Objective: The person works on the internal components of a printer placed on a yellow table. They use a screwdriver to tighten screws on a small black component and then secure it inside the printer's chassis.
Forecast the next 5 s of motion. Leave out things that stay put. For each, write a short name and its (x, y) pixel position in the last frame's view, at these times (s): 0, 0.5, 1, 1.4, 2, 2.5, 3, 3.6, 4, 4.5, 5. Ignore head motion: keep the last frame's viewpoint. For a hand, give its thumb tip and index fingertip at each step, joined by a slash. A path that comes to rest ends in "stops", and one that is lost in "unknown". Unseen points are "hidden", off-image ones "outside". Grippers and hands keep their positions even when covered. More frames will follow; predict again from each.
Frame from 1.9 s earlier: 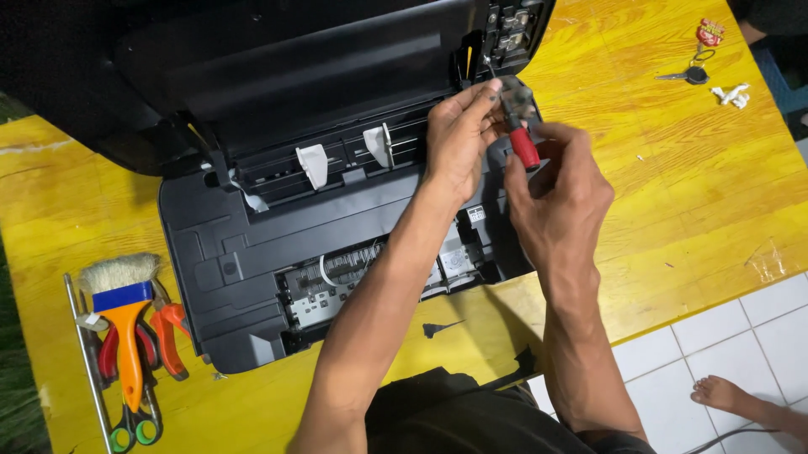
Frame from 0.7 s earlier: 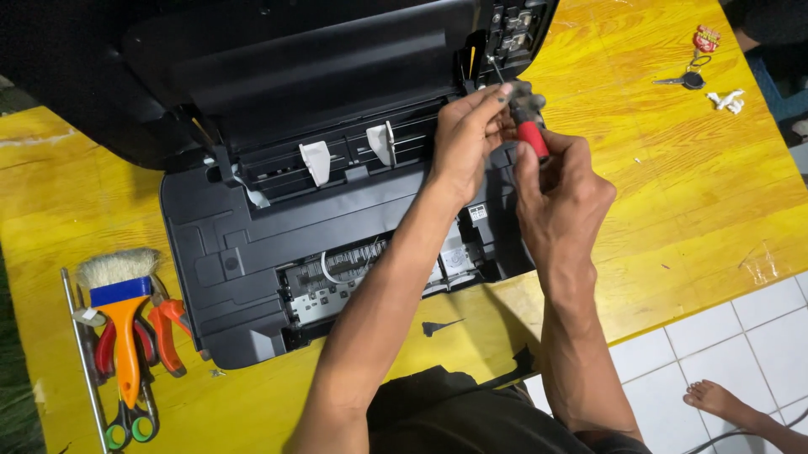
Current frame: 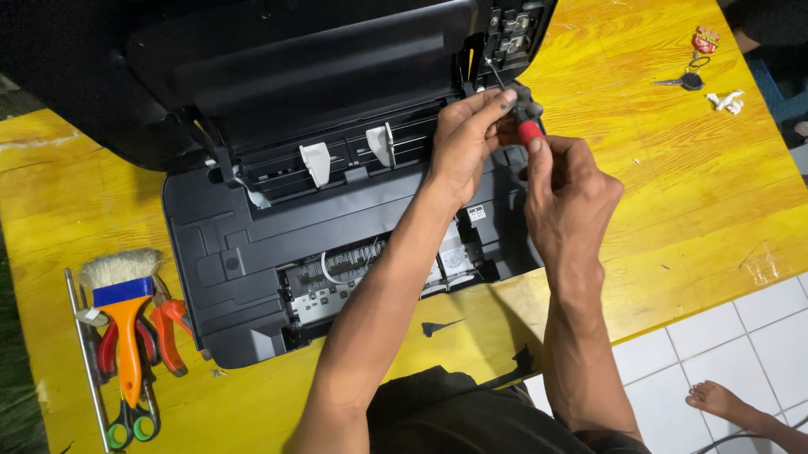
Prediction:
left hand: (530, 88)/(530, 91) (520, 91)/(519, 94) (522, 95)/(521, 90) (521, 114)/(523, 80) (519, 109)/(516, 81) (521, 109)/(518, 85) (518, 101)/(518, 86) (521, 106)/(518, 85) (518, 107)/(520, 81) (521, 108)/(530, 86) (515, 103)/(521, 87)
right hand: (541, 139)/(536, 147) (518, 148)/(545, 126) (510, 153)/(556, 118) (511, 150)/(551, 117) (521, 154)/(541, 134) (524, 150)/(543, 134) (520, 141)/(536, 146) (520, 142)/(529, 158) (532, 137)/(539, 173) (538, 132)/(548, 175) (531, 137)/(539, 156)

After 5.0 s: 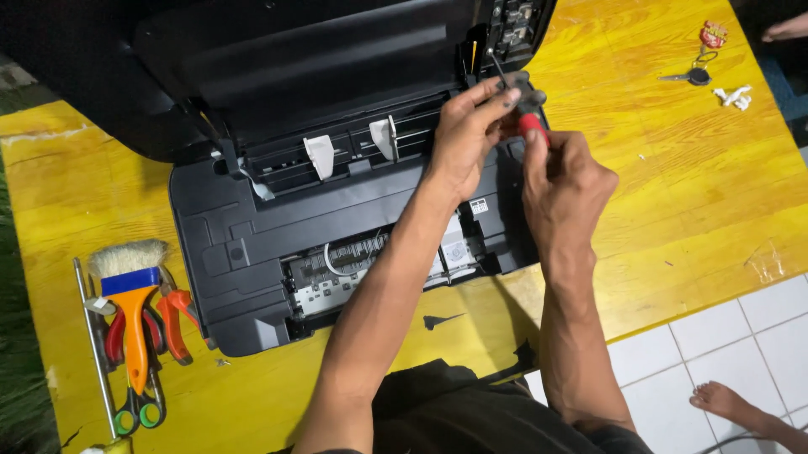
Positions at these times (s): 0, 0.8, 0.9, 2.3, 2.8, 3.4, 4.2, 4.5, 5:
red and black screwdriver: (524, 111) (532, 105) (532, 103) (527, 95) (527, 98) (512, 86) (514, 83) (511, 84) (513, 77)
left hand: (518, 95)/(525, 79) (508, 93)/(475, 55) (508, 101)/(472, 51) (500, 111)/(478, 50) (499, 113)/(479, 50) (493, 123)/(478, 47) (499, 116)/(482, 50) (494, 123)/(479, 48) (494, 121)/(480, 50)
right hand: (534, 129)/(542, 148) (546, 120)/(551, 104) (542, 120)/(542, 99) (521, 84)/(543, 101) (521, 102)/(535, 88) (504, 98)/(511, 76) (509, 98)/(513, 78) (499, 105)/(508, 76) (519, 92)/(518, 68)

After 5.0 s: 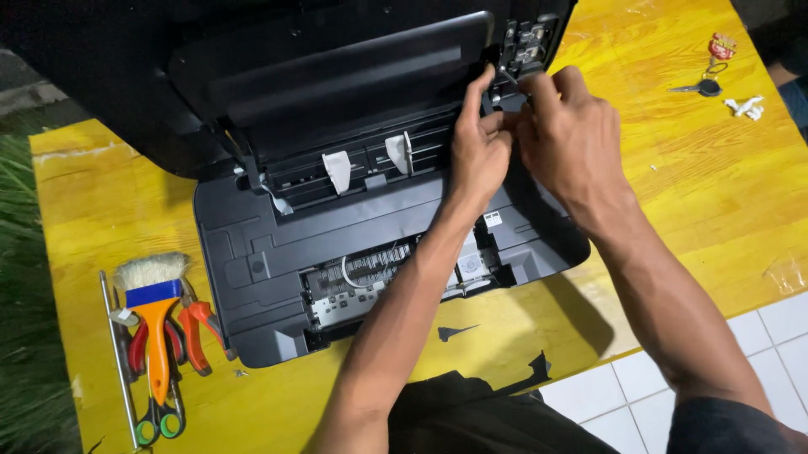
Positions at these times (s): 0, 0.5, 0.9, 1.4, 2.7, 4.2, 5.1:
red and black screwdriver: (526, 92) (526, 93) (538, 100) (536, 103) stops
left hand: (507, 134)/(493, 66) (508, 132)/(493, 62) (511, 129)/(493, 66) (506, 136)/(497, 65) (520, 134)/(498, 51) (480, 38)/(531, 10) (497, 19)/outside
right hand: (532, 106)/(531, 83) (527, 88)/(526, 89) (534, 106)/(539, 88) (539, 94)/(543, 102) (536, 109)/(534, 97) (527, 108)/(537, 95) (524, 106)/(530, 102)

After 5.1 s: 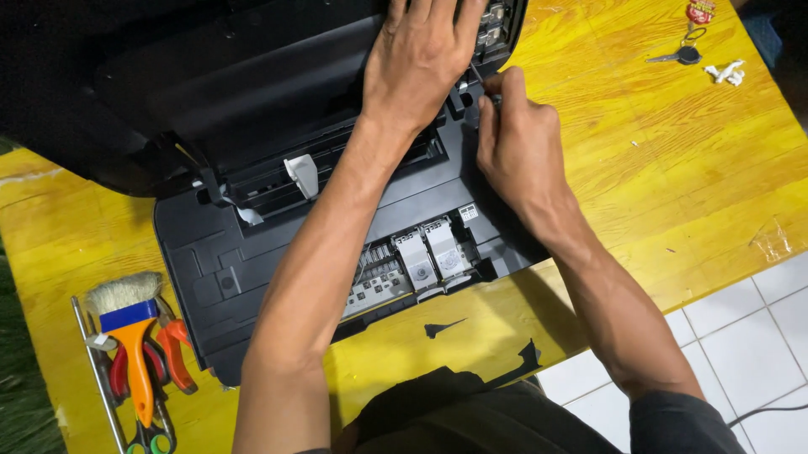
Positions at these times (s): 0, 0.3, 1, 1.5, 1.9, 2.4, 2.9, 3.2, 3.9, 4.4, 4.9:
red and black screwdriver: (492, 97) (494, 96) (489, 85) (488, 83) (496, 91) (495, 109) (457, 177) (440, 209) (269, 355) (174, 380) (180, 356)
left hand: (446, 4)/outside (438, 6)/outside (447, 8)/outside (451, 11)/outside (451, 15)/outside (452, 13)/outside (410, 61)/outside (410, 144)/(434, 104) (251, 391)/(237, 376) (165, 406)/(165, 401) (179, 380)/(174, 386)
right hand: (483, 96)/(489, 91) (489, 93)/(492, 97) (506, 100)/(497, 74) (494, 108)/(481, 71) (495, 83)/(483, 78) (495, 97)/(482, 87) (453, 180)/(447, 158) (436, 213)/(424, 193) (314, 343)/(308, 302) (292, 381)/(280, 378) (314, 380)/(304, 386)

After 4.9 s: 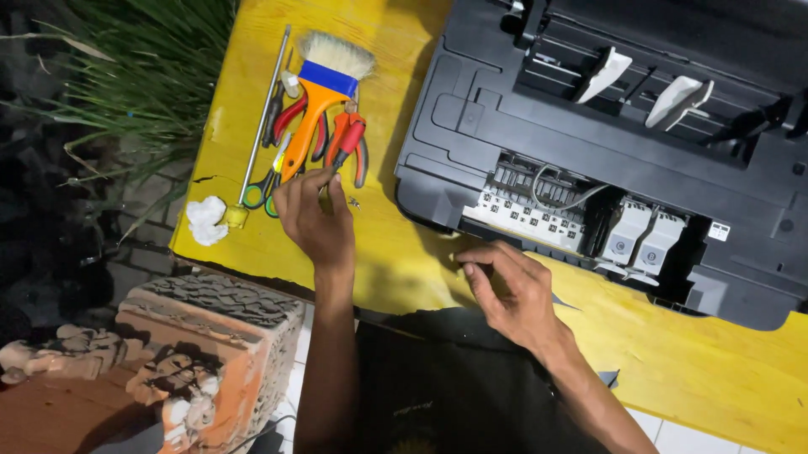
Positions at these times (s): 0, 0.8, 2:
red and black screwdriver: (342, 154) (342, 154) (413, 175)
left hand: (333, 173)/(332, 174) (351, 176)/(339, 168) unknown
right hand: (470, 265)/(457, 262) (508, 277)/(497, 273) outside

